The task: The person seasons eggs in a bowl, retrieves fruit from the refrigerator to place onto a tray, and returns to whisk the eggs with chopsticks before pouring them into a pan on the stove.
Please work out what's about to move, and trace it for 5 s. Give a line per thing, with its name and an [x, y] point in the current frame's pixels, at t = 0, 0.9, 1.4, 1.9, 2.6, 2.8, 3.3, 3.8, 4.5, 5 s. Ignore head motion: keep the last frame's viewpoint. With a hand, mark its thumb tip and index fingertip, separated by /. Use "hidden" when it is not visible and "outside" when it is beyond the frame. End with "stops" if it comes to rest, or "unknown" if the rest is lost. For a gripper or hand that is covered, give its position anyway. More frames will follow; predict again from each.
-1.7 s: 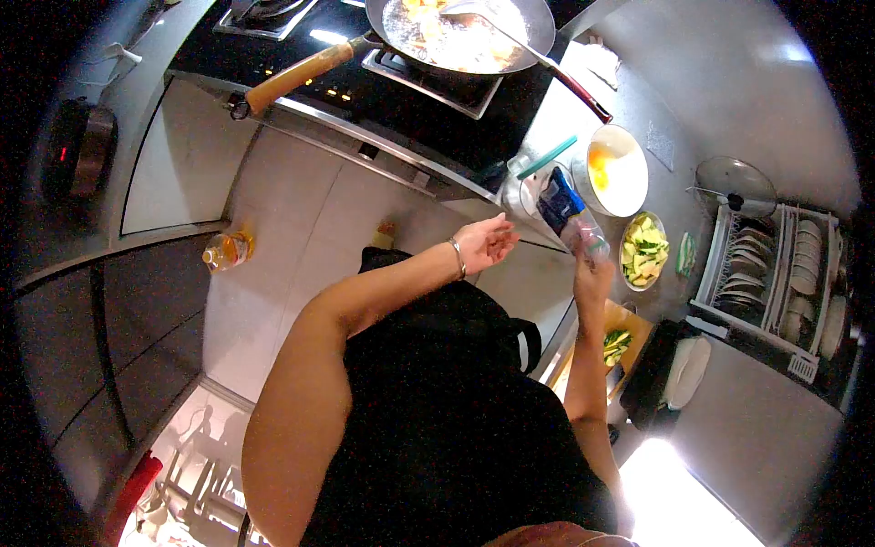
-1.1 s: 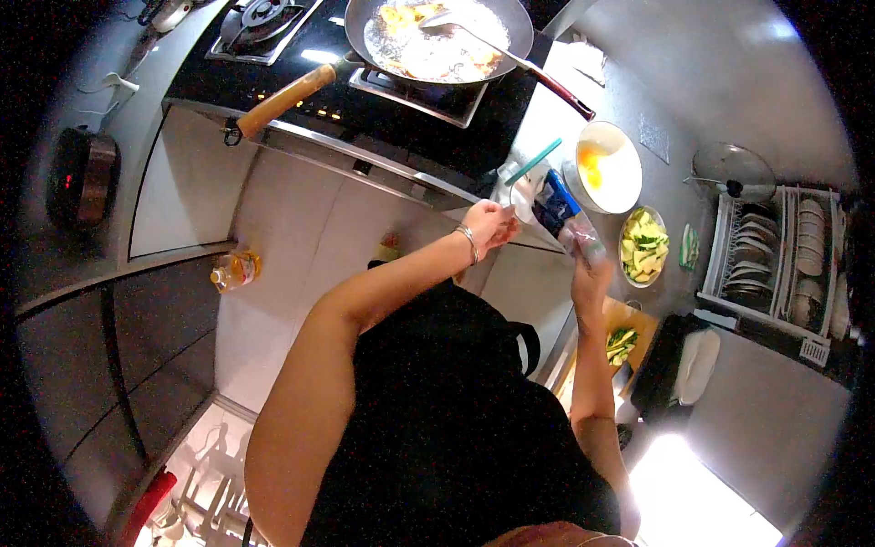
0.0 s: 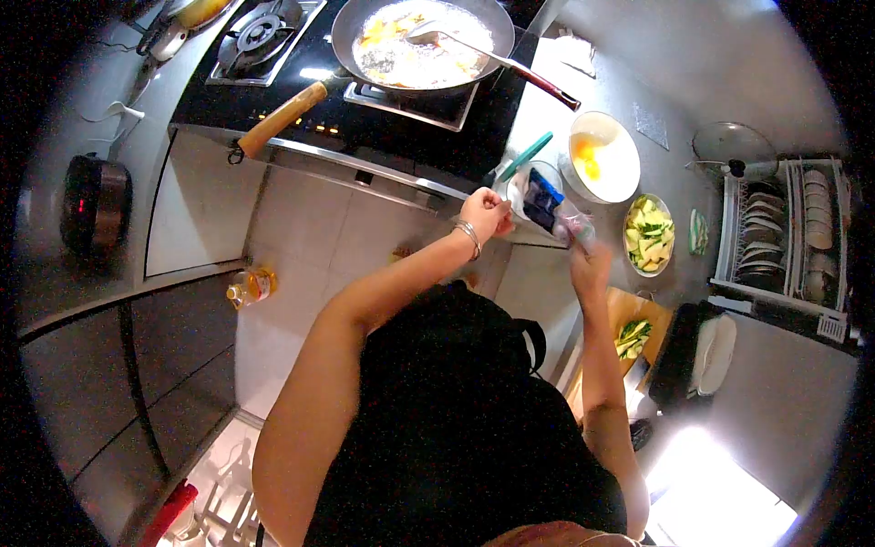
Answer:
left hand: [509, 202]/[500, 204] [475, 236]/[470, 237] [475, 229]/[469, 230] [481, 231]/[477, 234] [538, 217]/[545, 227] [537, 217]/[543, 225] [526, 221]/[533, 225] [520, 224]/[525, 227] stops
right hand: [576, 242]/[574, 231] [572, 244]/[570, 235] [573, 233]/[571, 226] [570, 217]/[571, 211] [577, 224]/[577, 217] [570, 227]/[576, 214] [569, 242]/[568, 239] [569, 247]/[569, 239] [576, 250]/[574, 238] [580, 229]/[571, 217]

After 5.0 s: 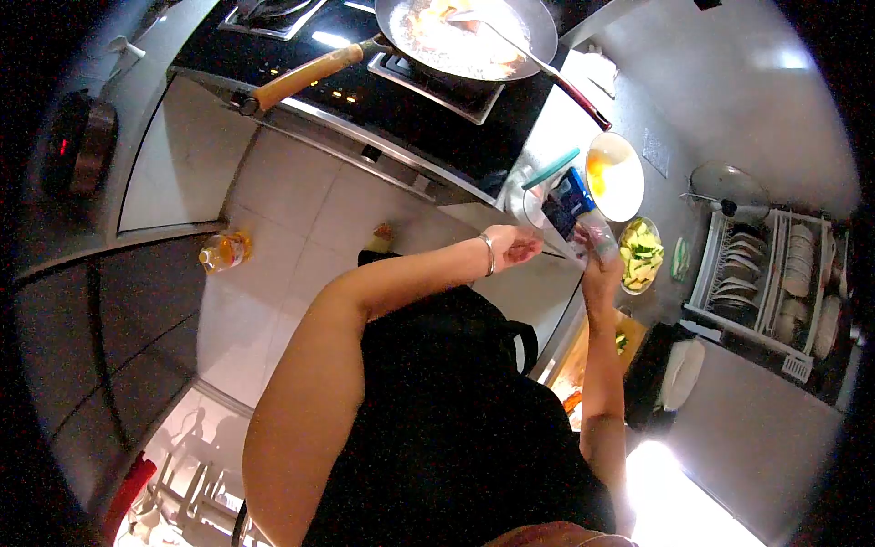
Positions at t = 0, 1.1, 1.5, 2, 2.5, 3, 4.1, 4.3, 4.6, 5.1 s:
left hand: [530, 230]/[535, 235] [530, 229]/[534, 229] [526, 230]/[529, 229] [537, 243]/[541, 245] [556, 220]/[560, 234] [558, 219]/[560, 231] [561, 219]/[568, 233] stops
right hand: [589, 243]/[583, 231] [590, 251]/[586, 230] [591, 250]/[586, 230] [595, 239]/[593, 229] [588, 262]/[593, 252] [594, 272]/[589, 272] [627, 260]/[635, 239] [611, 263]/[623, 242] stops

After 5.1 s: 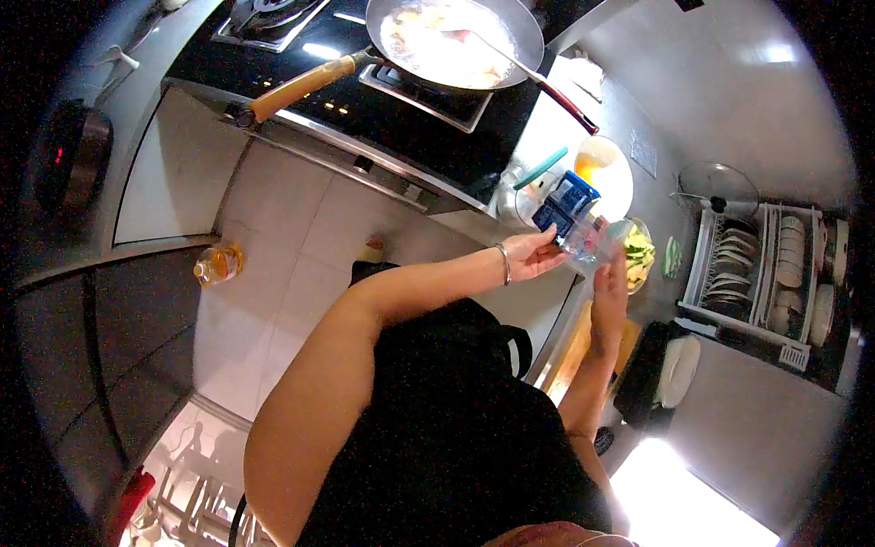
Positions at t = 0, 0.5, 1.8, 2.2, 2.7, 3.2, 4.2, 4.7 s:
blue and clear plastic salt bag: [576, 217] [579, 221] [566, 248] [543, 288] [523, 408] [415, 541] hidden hidden
left hand: [555, 227]/[561, 239] [557, 231]/[561, 244] [545, 240]/[542, 250] [521, 269]/[521, 260] [532, 390]/[524, 379] [480, 494]/[471, 490] [469, 449]/[459, 448] [432, 275]/[431, 284]
right hand: [600, 265]/[615, 243] [606, 264]/[612, 243] [633, 293]/[627, 278] [546, 320]/[553, 311] [525, 427]/[528, 421] outside [423, 531]/[426, 527] [557, 304]/[558, 299]

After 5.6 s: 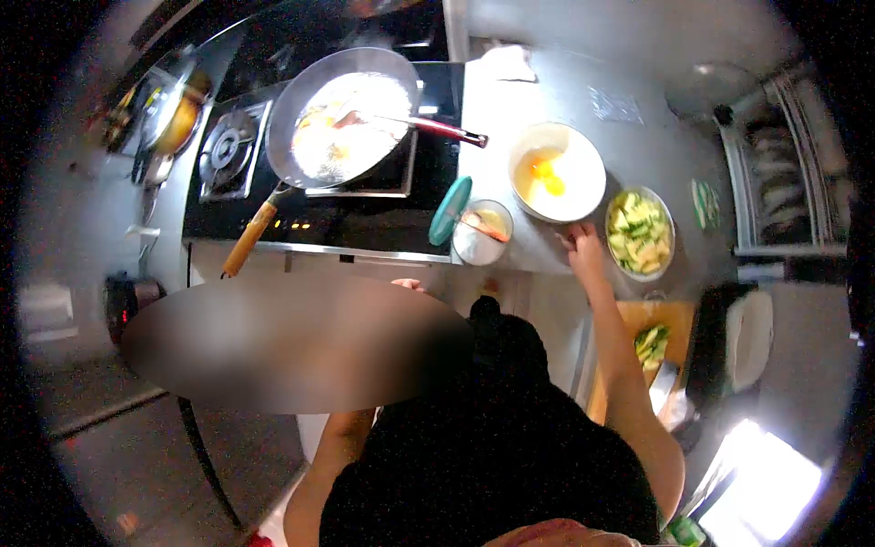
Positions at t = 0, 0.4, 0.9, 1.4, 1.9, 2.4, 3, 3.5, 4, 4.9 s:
small pink clip: [565, 239] [462, 316] [272, 370] hidden hidden hidden hidden hidden hidden hidden
left hand: [415, 288]/[420, 286] [421, 311]/[426, 310] [272, 367]/[278, 364] [137, 286]/[142, 279] [110, 181]/[114, 184] [141, 142]/[147, 143] [144, 141]/[147, 145] [151, 138]/[152, 145] [122, 158]/[124, 157] [304, 344]/[311, 340]
right hand: [570, 240]/[575, 233] [465, 314]/[471, 310] [268, 374]/[272, 369] [309, 301]/[313, 306] [299, 258]/[300, 263] [274, 242]/[274, 248] [269, 233]/[268, 240] [271, 232]/[270, 240] [303, 339]/[300, 343] [397, 362]/[402, 358]

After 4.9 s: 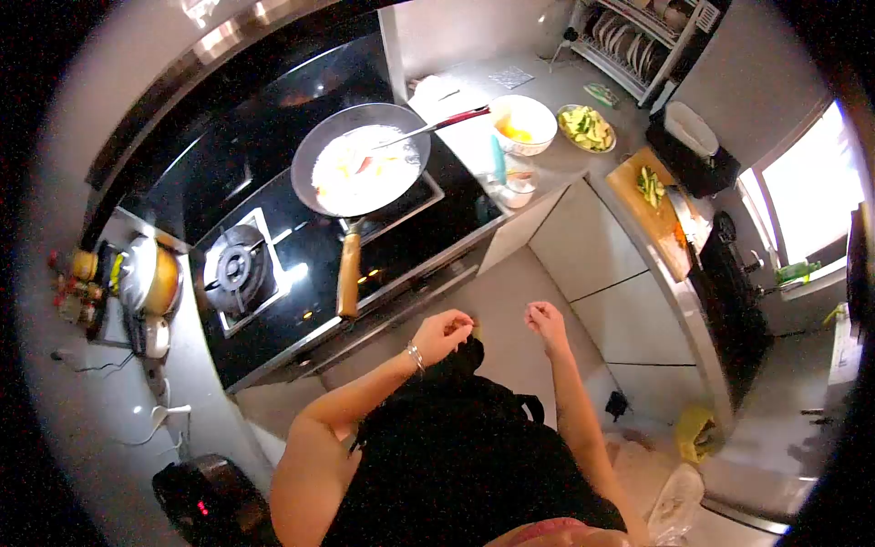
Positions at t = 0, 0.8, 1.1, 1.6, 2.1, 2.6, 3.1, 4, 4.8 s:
small orange spoon: [520, 183] [520, 183] [520, 183] [524, 164] [545, 170] [531, 177] [535, 170] [513, 165] [509, 168]
small blue spoon: hidden hidden [514, 176] [514, 176] [514, 176] [514, 176] [514, 176] [514, 176] [531, 162]
left hand: [468, 328]/[468, 324] [485, 180]/[484, 169] [494, 188]/[491, 183] [501, 188]/[495, 182] [501, 190]/[497, 187] stops
right hand: [533, 309]/[532, 307] [518, 162]/[520, 162] [526, 164]/[526, 164] [536, 153]/[540, 151] [559, 160]/[561, 158] [546, 177]/[544, 173] [556, 173]/[553, 168] [527, 169]/[520, 160] [544, 155]/[539, 152]

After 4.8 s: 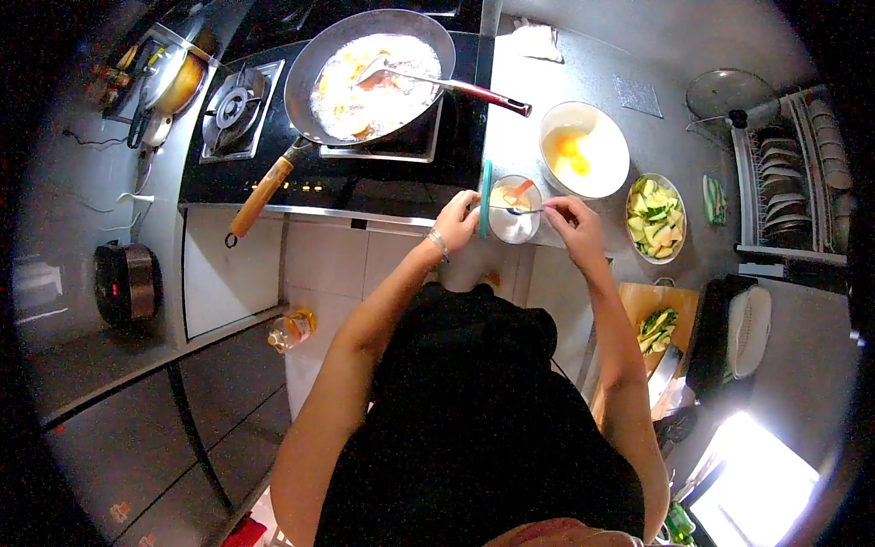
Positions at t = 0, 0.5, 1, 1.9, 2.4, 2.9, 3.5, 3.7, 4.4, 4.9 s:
small blue spoon: [526, 211] [523, 231] [526, 231] [527, 135] [533, 226] [524, 228] [488, 120] [433, 86] [524, 226] hidden
left hand: [479, 209]/[479, 199] [481, 215]/[479, 205] [481, 215]/[479, 206] [483, 216]/[481, 206] [479, 217]/[479, 206] [479, 216]/[478, 207] [483, 216]/[481, 210] [484, 217]/[482, 210] [480, 205]/[482, 212] [499, 216]/[484, 215]
right hand: [548, 217]/[546, 208] [539, 249]/[536, 239] [552, 242]/[550, 234] [558, 151]/[555, 138] [546, 238]/[545, 231] [543, 237]/[541, 231] [526, 131]/[523, 121] [466, 90]/[464, 81] [541, 239]/[533, 229] [573, 225]/[570, 218]

